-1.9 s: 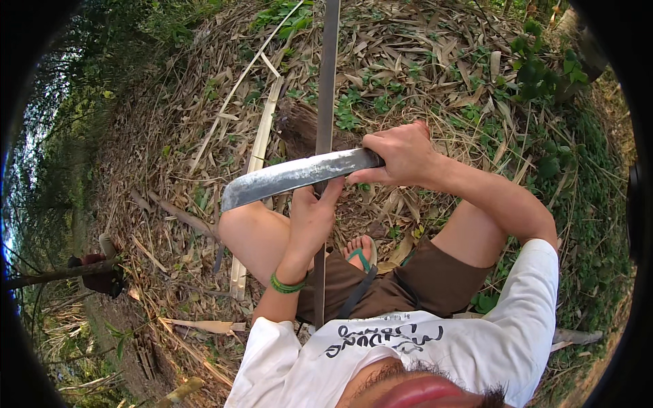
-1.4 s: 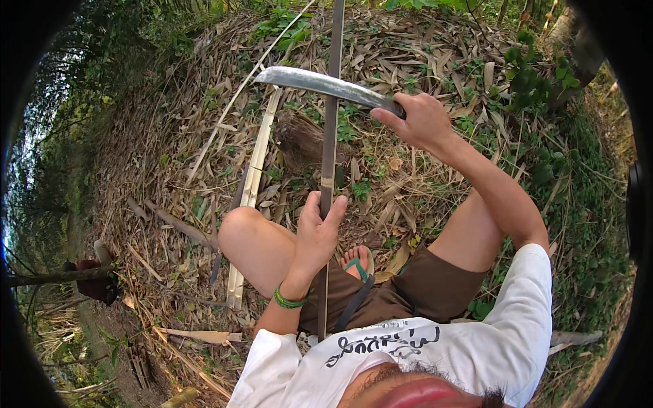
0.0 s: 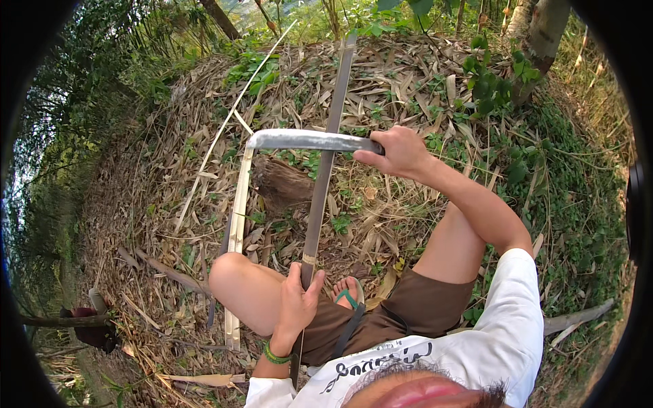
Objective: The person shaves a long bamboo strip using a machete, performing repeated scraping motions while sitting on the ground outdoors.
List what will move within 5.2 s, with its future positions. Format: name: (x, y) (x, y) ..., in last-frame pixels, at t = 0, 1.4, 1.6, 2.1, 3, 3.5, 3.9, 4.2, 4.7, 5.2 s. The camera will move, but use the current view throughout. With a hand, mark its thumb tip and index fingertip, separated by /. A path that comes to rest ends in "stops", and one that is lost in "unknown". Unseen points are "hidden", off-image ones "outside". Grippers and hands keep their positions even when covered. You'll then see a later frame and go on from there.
machete: (324, 141) (391, 81) (332, 121) (314, 133) (318, 150) (337, 121) (317, 178) (322, 166) (357, 100) (359, 112)
long bamboo strip with dark outer skin: (318, 202) (306, 213) (307, 200) (321, 190) (321, 200) (329, 208) (324, 205) (329, 206) (330, 225) (331, 229)
left hand: (321, 273)/(312, 279) (320, 262)/(315, 272) (317, 234)/(325, 244) (330, 238)/(338, 250) (326, 250)/(331, 265) (324, 265)/(326, 275) (323, 262)/(325, 274) (325, 270)/(325, 282) (320, 295)/(320, 303) (319, 304)/(319, 310)
right hand: (354, 164)/(384, 156) (407, 104)/(421, 129) (364, 145)/(386, 151) (347, 156)/(377, 151) (349, 164)/(379, 158) (365, 139)/(392, 141) (348, 187)/(379, 172) (354, 178)/(384, 168) (380, 119)/(406, 131) (384, 128)/(410, 139)

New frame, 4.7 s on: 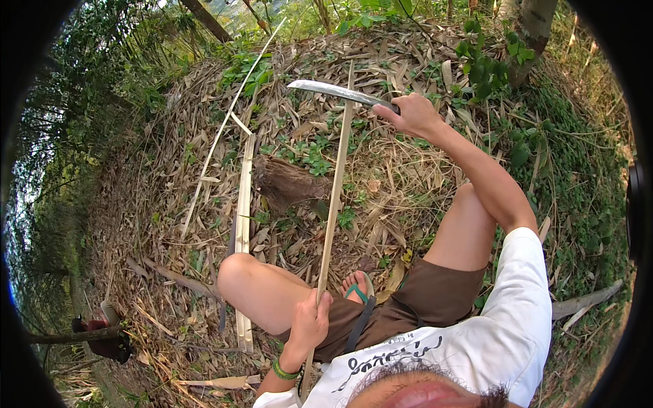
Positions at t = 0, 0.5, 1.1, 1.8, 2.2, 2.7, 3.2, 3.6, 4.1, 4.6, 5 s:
machete: (349, 94) (352, 105) (409, 74) (373, 70) (326, 87) (305, 162) (306, 165) (304, 183) (321, 144) (320, 120) (324, 123)
long bamboo strip with dark outer skin: (332, 222) (333, 226) (315, 212) (285, 192) (286, 175) (293, 146) (299, 149) (310, 155) (315, 179) (318, 189) (319, 196)
left hand: (327, 292)/(327, 301) (326, 302)/(326, 307) (318, 283)/(328, 293) (279, 212)/(313, 217) (283, 195)/(303, 198) (299, 191)/(298, 196) (297, 188)/(309, 185) (325, 191)/(328, 214) (323, 224)/(324, 224) (325, 238)/(326, 238) (321, 258)/(322, 257)
right hand: (373, 111)/(402, 121) (378, 120)/(406, 129) (421, 88)/(436, 116) (391, 93)/(404, 117) (367, 119)/(381, 129) (344, 170)/(370, 151) (343, 173)/(367, 153) (341, 189)/(367, 164) (357, 152)/(383, 135) (355, 138)/(381, 138) (356, 141)/(380, 137)

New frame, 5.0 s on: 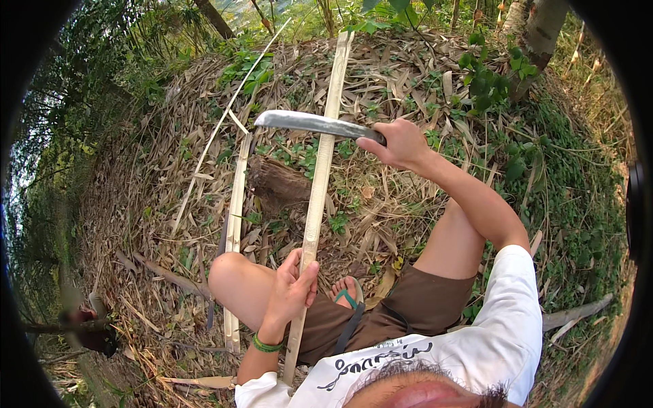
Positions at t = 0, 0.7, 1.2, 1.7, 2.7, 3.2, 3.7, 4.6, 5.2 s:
machete: (326, 125) (346, 115) (423, 82) (332, 102) (311, 172) (359, 94) (348, 117) (404, 159) (404, 164)
long bamboo strip with dark outer skin: (317, 199) (325, 208) (299, 205) (287, 194) (312, 196) (320, 210) (322, 218) (282, 207) (274, 208)
left hand: (316, 262)/(316, 260) (316, 285)/(317, 281) (290, 274)/(302, 283) (274, 240)/(297, 263) (305, 260)/(310, 280) (308, 292)/(309, 306) (312, 295)/(312, 310) (272, 268)/(296, 293) (264, 258)/(290, 280)
right hand: (358, 145)/(381, 143) (377, 131)/(395, 132) (434, 99)/(441, 127) (368, 128)/(385, 136) (349, 176)/(379, 163) (389, 116)/(407, 127) (379, 135)/(400, 140) (425, 167)/(447, 162) (427, 174)/(442, 166)

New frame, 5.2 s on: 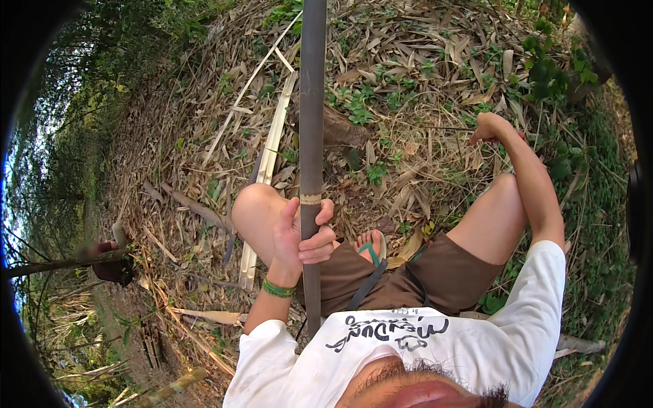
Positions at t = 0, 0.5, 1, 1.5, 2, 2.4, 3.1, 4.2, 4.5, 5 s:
machete: (451, 128) (447, 128) (447, 123) (418, 61) (344, 121) (350, 111) (358, 102) (358, 105) (350, 122) (352, 124)
long bamboo strip with dark outer skin: (311, 143) (297, 145) (298, 145) (300, 133) (337, 129) (343, 126) (349, 128) (345, 131) stops
left hand: (292, 194)/(316, 221) (290, 184)/(308, 202) (305, 180)/(307, 185) (309, 180)/(317, 186) (338, 185)/(347, 191) (345, 201)/(350, 212) (348, 203)/(352, 216) (346, 202)/(350, 215) (347, 202)/(350, 214) (351, 210)/(351, 221)
right hand: (473, 144)/(489, 139) (475, 142)/(489, 138) (472, 133)/(483, 125) (438, 90)/(455, 93) (393, 128)/(407, 118) (405, 113)/(415, 105) (409, 114)/(420, 107) (411, 112)/(423, 104) (406, 123)/(416, 113) (410, 120)/(418, 112)

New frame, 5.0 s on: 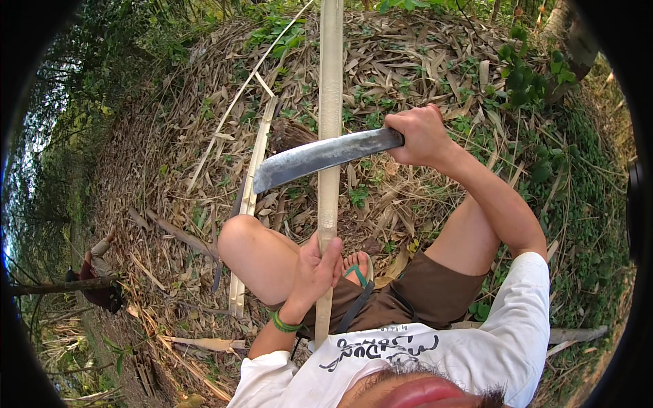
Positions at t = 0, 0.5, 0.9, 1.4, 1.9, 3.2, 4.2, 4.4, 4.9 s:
machete: (333, 151) (320, 157) (325, 153) (320, 157) (327, 155) (378, 92) (415, 56) (361, 110) (399, 65)
long bamboo strip with dark outer skin: (329, 163) (324, 163) (320, 165) (321, 166) (324, 166) (354, 175) (347, 182) (348, 179) (369, 194)
left hand: (336, 237)/(337, 247) (333, 240)/(334, 250) (331, 243)/(332, 252) (332, 246)/(332, 253) (334, 247)/(334, 253) (332, 284)/(329, 294) (324, 259)/(345, 264) (331, 254)/(345, 260) (344, 272)/(348, 277)
right hand: (389, 143)/(397, 135) (383, 151)/(392, 143) (390, 145)/(397, 136) (391, 149)/(397, 139) (392, 144)/(398, 134) (423, 108)/(431, 109) (430, 97)/(436, 100) (408, 132)/(417, 128) (424, 105)/(431, 107)

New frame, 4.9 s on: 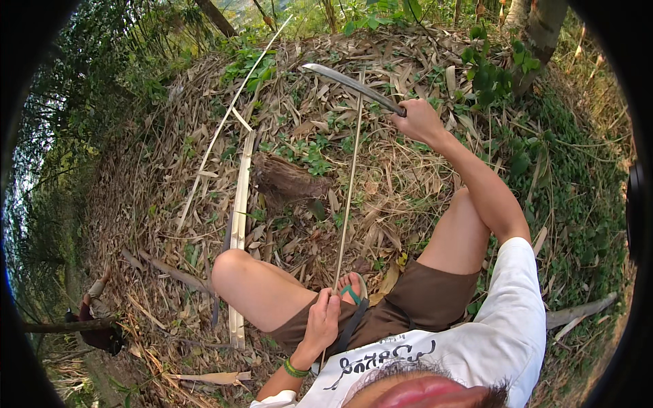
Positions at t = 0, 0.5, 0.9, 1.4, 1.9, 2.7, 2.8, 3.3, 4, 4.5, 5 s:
machete: (361, 88) (399, 93) (402, 73) (345, 113) (353, 103) (393, 74) (376, 81) (317, 198) (336, 147) (360, 103) (348, 114)
long bamboo strip with dark outer skin: (347, 216) (352, 209) (329, 201) (316, 195) (333, 203) (325, 201) (325, 203) (312, 191) (333, 204) (319, 212) (329, 214)
left hand: (332, 294)/(338, 298) (327, 301)/(333, 305) (305, 282)/(337, 296) (320, 267)/(323, 277) (330, 286)/(329, 296) (324, 279)/(328, 286) (314, 270)/(328, 281) (322, 268)/(324, 279) (331, 272)/(333, 285) (321, 282)/(325, 297) (324, 288)/(326, 301)
right hand: (389, 122)/(397, 123) (420, 117)/(430, 121) (414, 111)/(421, 120) (387, 137)/(395, 135) (393, 127)/(401, 126) (415, 113)/(423, 114) (406, 120)/(414, 119) (369, 176)/(378, 169) (381, 142)/(390, 137) (395, 134)/(403, 132) (391, 133)/(400, 134)

